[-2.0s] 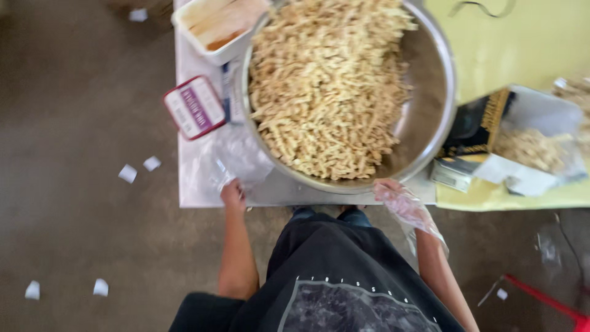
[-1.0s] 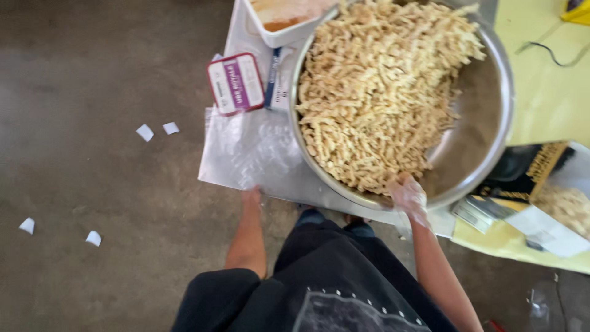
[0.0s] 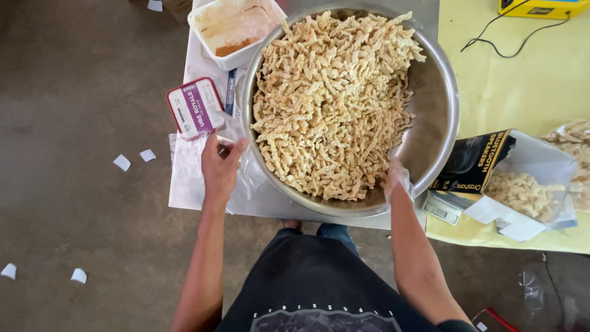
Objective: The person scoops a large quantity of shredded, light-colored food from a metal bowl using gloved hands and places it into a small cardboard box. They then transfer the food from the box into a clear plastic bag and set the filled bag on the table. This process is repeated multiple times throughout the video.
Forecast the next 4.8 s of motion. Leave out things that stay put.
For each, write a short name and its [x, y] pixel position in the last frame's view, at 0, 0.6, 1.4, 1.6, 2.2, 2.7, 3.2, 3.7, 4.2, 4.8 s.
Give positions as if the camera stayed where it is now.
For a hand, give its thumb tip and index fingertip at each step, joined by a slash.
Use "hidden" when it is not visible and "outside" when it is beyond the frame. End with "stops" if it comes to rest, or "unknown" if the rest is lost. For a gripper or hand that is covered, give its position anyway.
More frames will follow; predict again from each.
clear plastic bag: [238, 157] [346, 135] [337, 133] [341, 136] [368, 141] [371, 150] [373, 144] [388, 144] [380, 134] [358, 151]
handful of pale food strips: hidden hidden hidden hidden hidden hidden [402, 121] [425, 118] hidden hidden
left hand: [243, 142]/[232, 145] [343, 135]/[336, 124] [346, 148]/[362, 127] [363, 148]/[368, 126] [358, 155]/[348, 111] [362, 167]/[343, 122] [366, 166]/[348, 116] [386, 167]/[364, 111] [369, 158]/[357, 109] [353, 165]/[335, 121]
right hand: [394, 157]/[392, 161] [383, 139]/[373, 138] [458, 113]/[433, 90] [475, 119]/[447, 94] [441, 94]/[422, 86] [399, 114]/[378, 124] [429, 112]/[401, 100] [470, 97]/[440, 75] [424, 96]/[414, 102] [387, 117]/[372, 113]

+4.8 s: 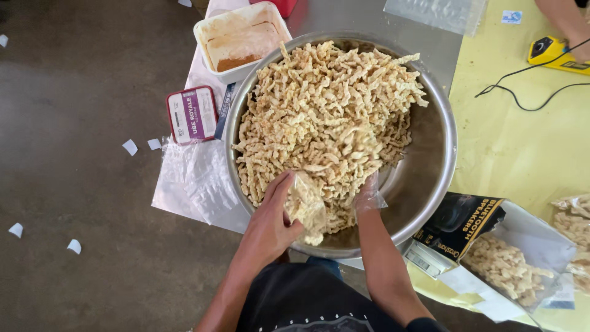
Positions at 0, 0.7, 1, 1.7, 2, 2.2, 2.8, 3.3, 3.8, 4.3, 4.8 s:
clear plastic bag: [307, 207] [343, 199] [341, 195] [323, 197] [325, 195] [336, 190] [348, 199] [428, 142] [399, 111] [400, 129] [400, 129]
clear plastic bag: hidden hidden hidden hidden hidden hidden hidden hidden hidden [202, 178] [222, 191]
handful of pale food strips: [360, 157] [385, 188] [368, 194] hidden hidden hidden hidden hidden hidden hidden hidden
handful of pale food strips: hidden hidden hidden [367, 171] [369, 168] [388, 161] hidden hidden hidden hidden hidden
left hand: [298, 221]/[291, 171] [322, 233]/[328, 170] [321, 227]/[324, 170] [301, 215]/[306, 168] [310, 214]/[313, 166] [322, 215]/[322, 165] [334, 219]/[337, 169] [422, 155]/[432, 102] [379, 99]/[384, 73] [204, 168]/[201, 170] [210, 213]/[202, 220]
right hand: [374, 159]/[362, 150] [428, 179]/[385, 145] [369, 198]/[369, 162] [362, 172]/[357, 170] [381, 161]/[378, 150] [410, 161]/[400, 143] [383, 188]/[384, 185] [350, 218]/[352, 210] [348, 216]/[350, 208] [352, 212]/[357, 206] [348, 217]/[357, 208]

